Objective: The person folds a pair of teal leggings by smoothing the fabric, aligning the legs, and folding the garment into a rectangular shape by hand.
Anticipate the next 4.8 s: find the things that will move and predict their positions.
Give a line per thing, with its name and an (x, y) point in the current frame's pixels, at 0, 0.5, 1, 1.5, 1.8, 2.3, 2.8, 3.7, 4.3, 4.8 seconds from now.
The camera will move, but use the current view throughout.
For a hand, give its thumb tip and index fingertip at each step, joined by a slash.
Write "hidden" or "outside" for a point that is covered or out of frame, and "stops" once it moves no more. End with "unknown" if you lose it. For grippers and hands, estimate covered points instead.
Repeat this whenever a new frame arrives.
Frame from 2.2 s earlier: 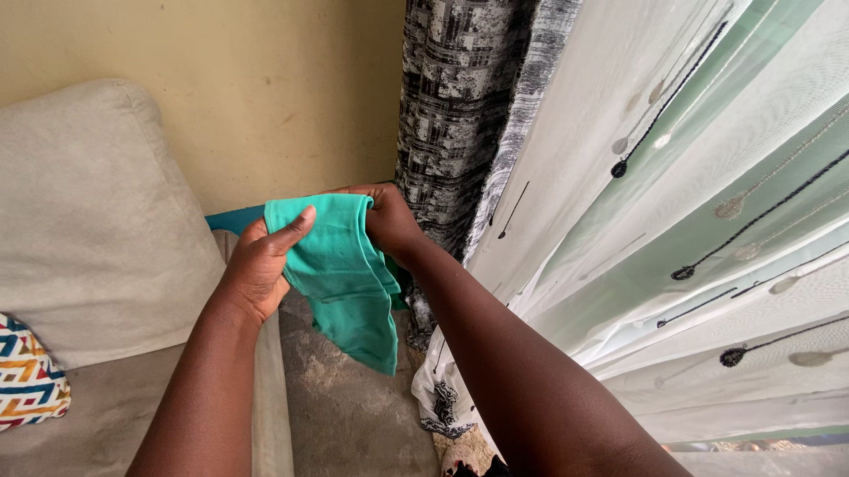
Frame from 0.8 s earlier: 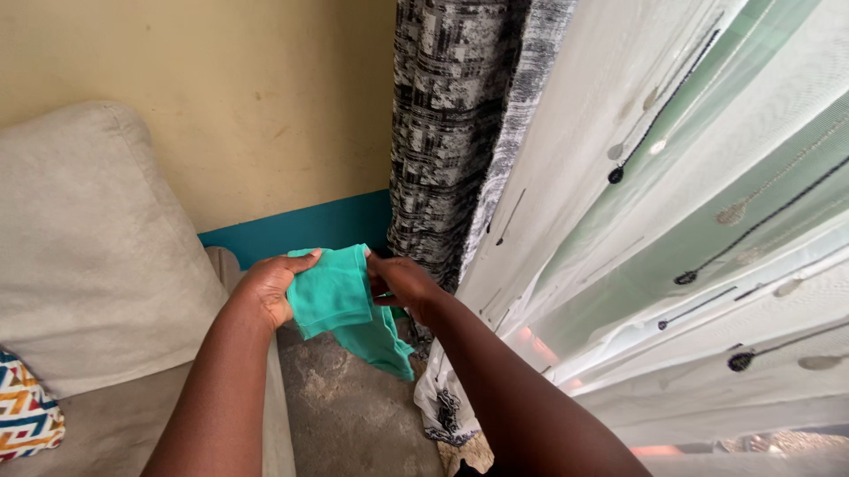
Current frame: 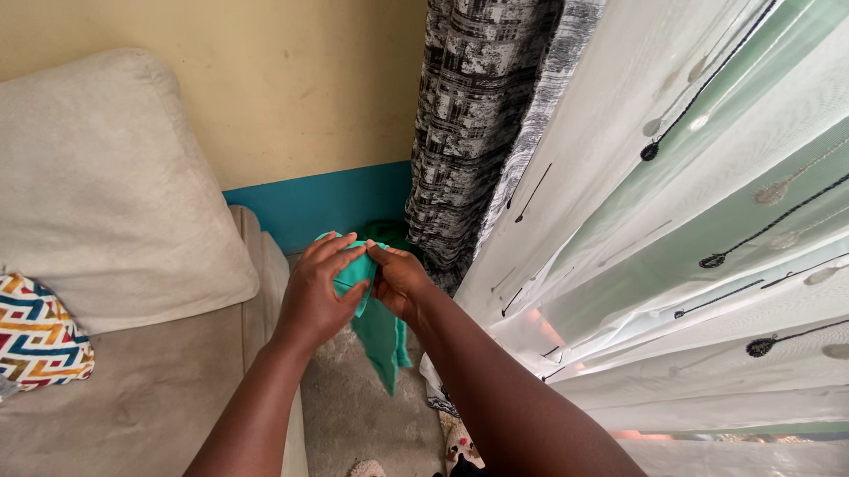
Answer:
teal leggings: (370, 307) (366, 270) (368, 302) (363, 322) (370, 327) (373, 306) (377, 309) (379, 295) (371, 276) (372, 269)
left hand: (364, 283)/(363, 246) (363, 262)/(369, 248) (369, 251)/(370, 248) (359, 256)/(360, 249) (361, 262)/(362, 254) (360, 286)/(364, 271) (359, 283)/(368, 278) (360, 291)/(370, 289) (313, 243)/(315, 242) (342, 246)/(341, 254)
right hand: (370, 240)/(362, 250) (387, 245)/(373, 248) (373, 266)/(366, 267) (360, 267)/(348, 273) (361, 270)/(348, 274) (384, 266)/(367, 269) (390, 264)/(370, 265) (400, 242)/(383, 248) (377, 253)/(380, 243) (377, 248)/(377, 235)

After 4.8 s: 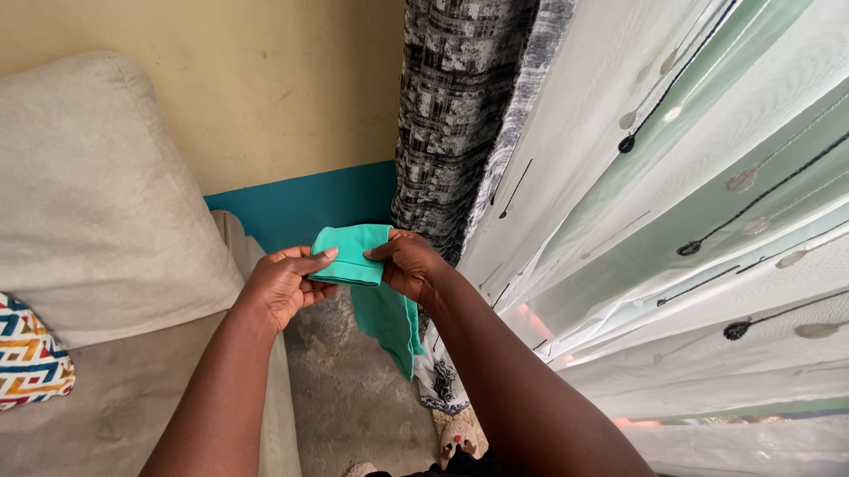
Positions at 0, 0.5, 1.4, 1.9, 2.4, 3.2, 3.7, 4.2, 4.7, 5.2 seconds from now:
teal leggings: (363, 272) (354, 261) (367, 263) (387, 268) (381, 276) (361, 292) (362, 278) (369, 273) stops
left hand: (333, 250)/(332, 257) (334, 219)/(332, 227) (344, 184)/(347, 192) (351, 204)/(355, 219) (359, 271)/(360, 276) (351, 224)/(359, 234) (352, 214)/(363, 229) (359, 218)/(367, 231) (367, 280)/(358, 268) (366, 257)/(364, 247)
right hand: (368, 250)/(368, 238) (362, 231)/(362, 227) (368, 233)/(366, 227) (391, 246)/(386, 245) (377, 235)/(365, 229) (365, 270)/(362, 254) (377, 266)/(379, 267) (389, 245)/(380, 244) (376, 219)/(366, 222) (373, 221)/(362, 217)

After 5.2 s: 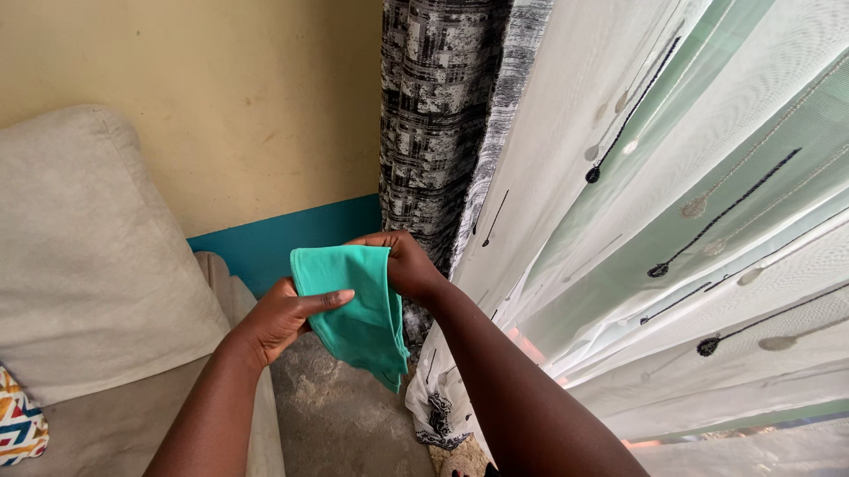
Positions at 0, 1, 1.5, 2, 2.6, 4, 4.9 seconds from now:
teal leggings: (354, 305) (356, 325) (357, 306) (353, 278) (352, 289) (351, 304) (324, 276)
left hand: (347, 293)/(346, 282) (357, 341)/(351, 325) (339, 289)/(335, 284) (320, 244)/(266, 191) (329, 265)/(319, 255) (314, 268)/(323, 234) (326, 213)/(337, 200)
right hand: (353, 257)/(343, 254) (370, 267)/(361, 267) (354, 260)/(344, 252) (337, 237)/(324, 227) (359, 233)/(346, 222) (354, 270)/(347, 266) (328, 282)/(328, 278)

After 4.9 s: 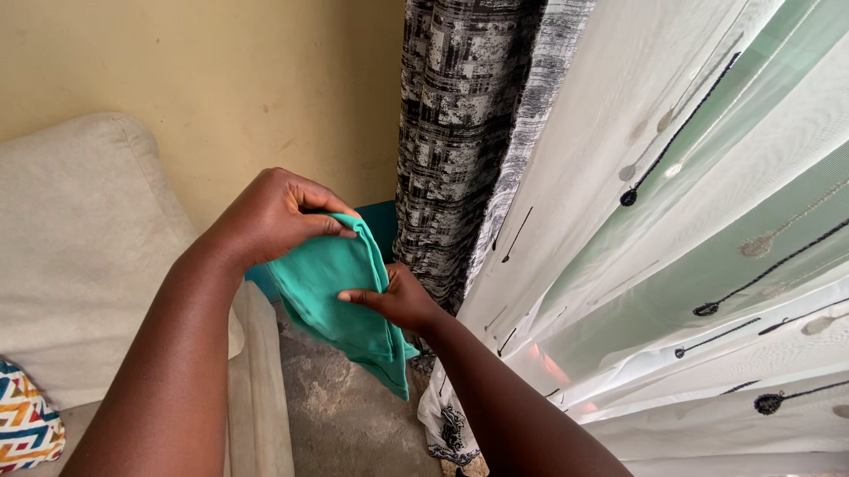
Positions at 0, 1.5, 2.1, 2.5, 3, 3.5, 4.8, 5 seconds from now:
teal leggings: (338, 294) (360, 331) (368, 295) (347, 320) (346, 279) (350, 274) (372, 332) (366, 331)
left hand: (342, 231)/(354, 217) (342, 312)/(332, 299) (358, 275)/(340, 266) (332, 254)/(341, 266) (321, 184)/(341, 193) (320, 193)/(343, 206) (350, 293)/(348, 288) (349, 291)/(348, 287)
right hand: (342, 300)/(342, 294) (358, 290)/(357, 283) (369, 255)/(367, 253) (361, 262)/(353, 267) (369, 302)/(364, 292) (382, 270)/(378, 271) (370, 279)/(364, 273) (375, 283)/(369, 278)

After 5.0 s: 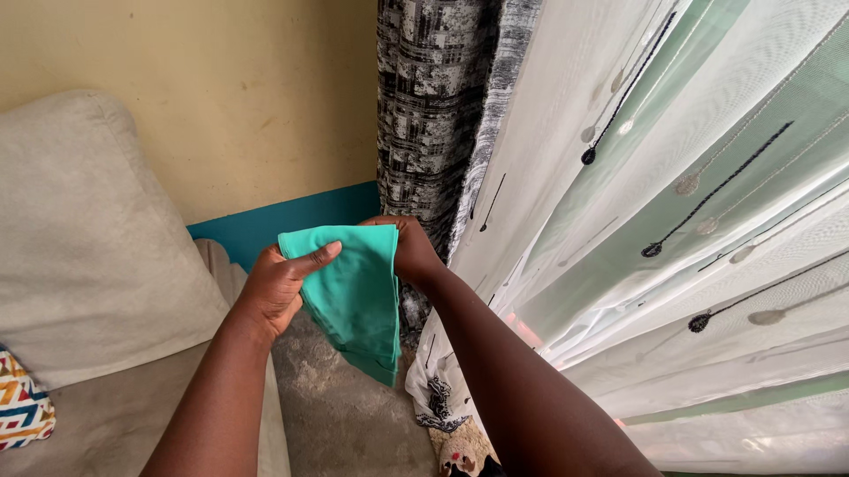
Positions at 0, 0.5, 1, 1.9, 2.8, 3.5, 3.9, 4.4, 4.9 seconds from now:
teal leggings: (353, 289) (341, 270) (345, 272) (342, 285) (341, 269) (328, 287) (344, 275) (341, 277) (350, 257)
left hand: (335, 249)/(334, 247) (329, 250)/(325, 241) (326, 252)/(318, 241) (322, 270)/(306, 236) (328, 238)/(319, 213) (293, 196)/(296, 215) (303, 242)/(313, 244) (309, 247)/(313, 242) (317, 240)/(325, 227)
right hand: (359, 245)/(354, 241) (350, 231)/(342, 224) (342, 226)/(334, 224) (340, 243)/(330, 240) (367, 288)/(366, 265) (349, 264)/(341, 266) (366, 217)/(359, 224) (369, 209)/(360, 219) (421, 192)/(373, 212)

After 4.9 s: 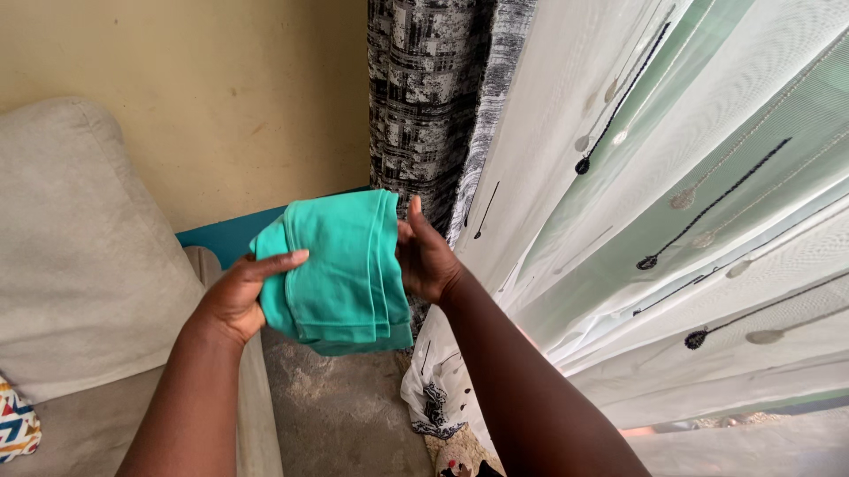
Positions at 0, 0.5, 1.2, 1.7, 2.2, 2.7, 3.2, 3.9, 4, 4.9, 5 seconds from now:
teal leggings: (336, 272) (332, 352) (356, 331) (357, 341) (356, 333) (355, 304) (348, 279) (352, 283) (354, 286) (350, 306) (349, 310)
left hand: (300, 256)/(310, 241) (307, 287)/(308, 287) (367, 340)/(365, 297) (345, 291)/(352, 279) (354, 302)/(362, 294) (355, 294)/(362, 283) (342, 280)/(345, 274) (349, 271)/(338, 273) (343, 270)/(319, 255) (335, 304)/(312, 302) (332, 307)/(282, 286)
right hand: (407, 205)/(359, 224) (343, 320)/(336, 308) (375, 284)/(362, 290) (367, 295)/(359, 297) (375, 286)/(360, 290) (374, 263)/(358, 269) (368, 245)/(350, 249) (362, 249)/(356, 248) (364, 255)/(358, 252) (361, 282)/(360, 284) (361, 285)/(362, 285)

